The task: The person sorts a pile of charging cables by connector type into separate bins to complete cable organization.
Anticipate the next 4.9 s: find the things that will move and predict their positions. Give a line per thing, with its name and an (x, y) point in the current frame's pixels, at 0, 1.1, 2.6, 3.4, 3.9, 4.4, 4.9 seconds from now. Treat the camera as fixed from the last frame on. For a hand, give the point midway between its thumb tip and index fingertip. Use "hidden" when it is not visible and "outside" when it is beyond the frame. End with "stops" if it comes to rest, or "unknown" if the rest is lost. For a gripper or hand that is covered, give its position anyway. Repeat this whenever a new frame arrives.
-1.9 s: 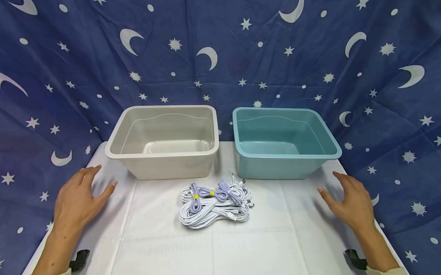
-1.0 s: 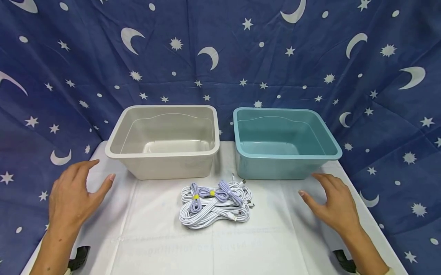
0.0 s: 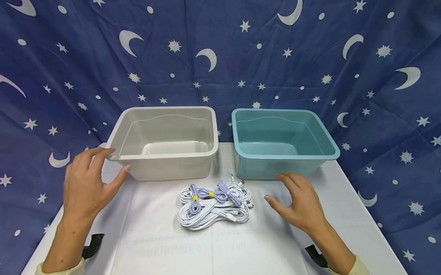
small purple coiled cable: (228, 193) (229, 194) (219, 162) (206, 145) (180, 152) stops
left hand: (120, 159) (141, 159) stops
right hand: (269, 188) (230, 194) (222, 165) (205, 144) (203, 148) (205, 160) (208, 174)

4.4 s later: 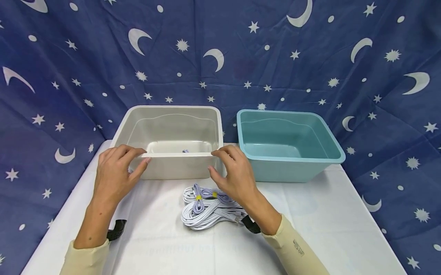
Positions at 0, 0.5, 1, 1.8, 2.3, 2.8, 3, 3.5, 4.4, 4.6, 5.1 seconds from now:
small purple cable with yellow tie: (214, 195) (214, 195) (214, 195) (214, 196) (215, 195) (216, 189) (217, 184) (214, 168) (202, 142) (199, 141) hidden
right hand: (211, 160) (213, 174) (212, 185) (211, 193) (212, 193) (213, 188) (214, 184) (211, 168) (199, 142) (197, 139) (199, 144)

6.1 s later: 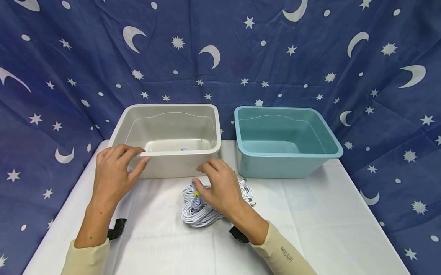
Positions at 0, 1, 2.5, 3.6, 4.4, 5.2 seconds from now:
small purple cable with yellow tie: (197, 193) (196, 194) (198, 182) (201, 151) hidden (202, 148)
right hand: (196, 175) (193, 191) (197, 182) (201, 150) (198, 142) (205, 153)

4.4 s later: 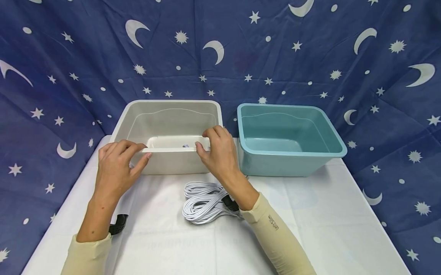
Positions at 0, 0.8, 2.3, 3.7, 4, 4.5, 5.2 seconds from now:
large white coiled cable: (219, 196) (219, 196) (219, 196) (220, 195) (221, 192) (227, 183) (251, 157)
right hand: (201, 140) (207, 150) (214, 184) (217, 197) (219, 193) (226, 183) (250, 157)

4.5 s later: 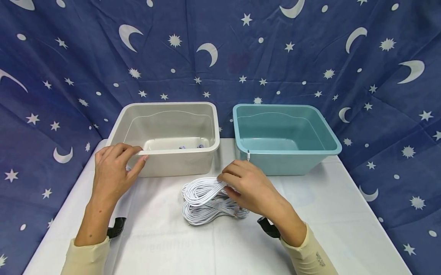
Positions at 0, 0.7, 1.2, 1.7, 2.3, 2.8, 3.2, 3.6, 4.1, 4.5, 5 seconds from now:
large white coiled cable: (222, 183) (246, 156) (264, 142) (279, 137) hidden hidden hidden hidden hidden hidden hidden
right hand: (222, 183) (245, 157) (264, 142) (279, 137) (273, 140) (257, 148) (241, 159) (232, 166) (221, 175) (216, 179) (212, 184)

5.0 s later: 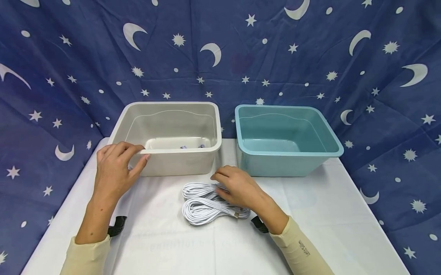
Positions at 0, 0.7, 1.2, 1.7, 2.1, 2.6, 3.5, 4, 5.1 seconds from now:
large white coiled cable: (216, 189) (217, 189) (217, 189) (217, 189) (217, 189) (222, 187) (238, 172) (253, 159) (280, 140)
right hand: (213, 184) (212, 188) (213, 189) (213, 187) (215, 185) (220, 183) (237, 172) (252, 157) (280, 138)

